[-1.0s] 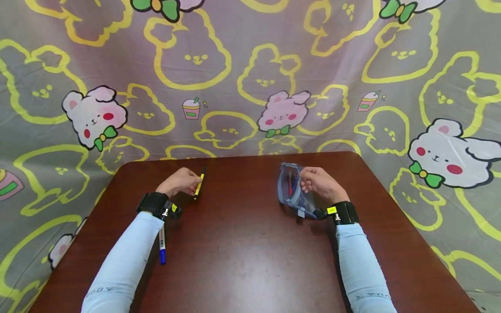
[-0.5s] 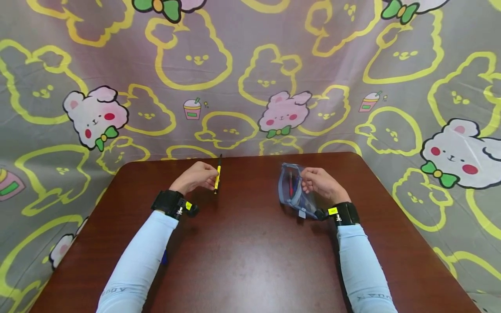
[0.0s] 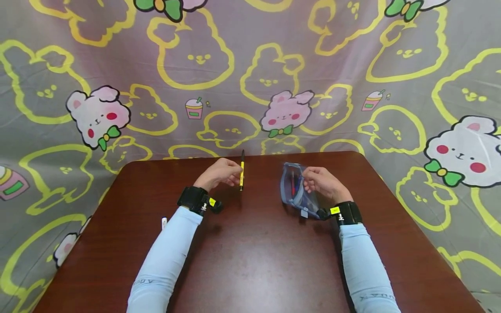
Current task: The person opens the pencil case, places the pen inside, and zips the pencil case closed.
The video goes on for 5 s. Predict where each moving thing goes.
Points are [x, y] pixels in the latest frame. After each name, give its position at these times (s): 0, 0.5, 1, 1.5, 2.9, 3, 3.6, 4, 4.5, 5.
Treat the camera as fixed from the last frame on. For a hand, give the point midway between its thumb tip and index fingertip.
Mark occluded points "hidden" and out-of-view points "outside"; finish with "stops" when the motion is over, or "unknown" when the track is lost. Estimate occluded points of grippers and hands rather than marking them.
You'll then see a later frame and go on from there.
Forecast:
yellow and black pen: [242, 171] [261, 171] [276, 177] [286, 186] [306, 201] stops
left hand: [241, 172] [261, 172] [277, 176] [287, 184] [289, 186] [285, 185] [264, 185] [243, 189] [228, 192] [204, 197]

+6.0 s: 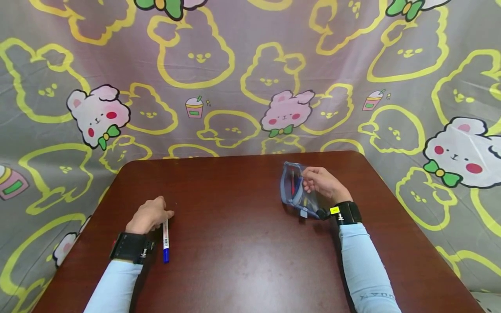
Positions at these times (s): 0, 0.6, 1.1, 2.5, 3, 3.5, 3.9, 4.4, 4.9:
white marker with blue cap: [166, 239] [175, 234] [176, 229] [231, 193] [248, 186] [269, 182] [283, 184] [291, 185] [291, 191]
left hand: [167, 216] [172, 215] [179, 209] [235, 177] [251, 170] [269, 165] [280, 165] [288, 169] [281, 172]

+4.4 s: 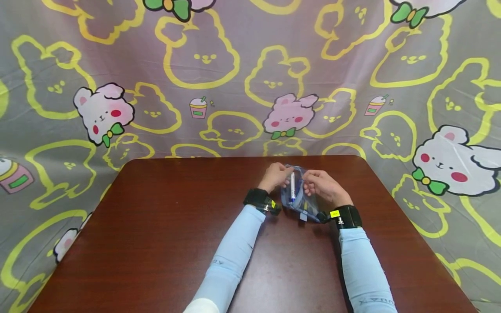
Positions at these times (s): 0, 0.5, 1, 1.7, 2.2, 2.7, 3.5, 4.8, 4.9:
left hand: [290, 171] [283, 174] [280, 173] [282, 179] [288, 177] [289, 177] [283, 167] stops
right hand: [302, 179] [304, 180] [304, 179] [304, 172] [288, 162] [284, 166] [285, 168] [280, 166] [280, 166]

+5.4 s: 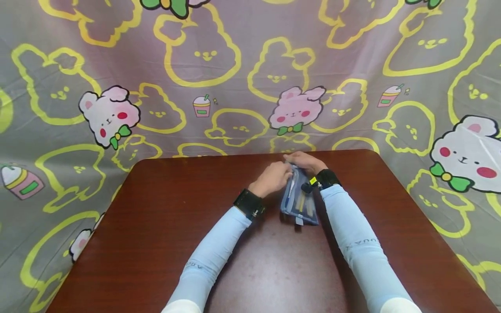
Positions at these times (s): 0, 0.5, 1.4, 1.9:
left hand: [291, 175] [291, 181] [289, 201] [287, 217]

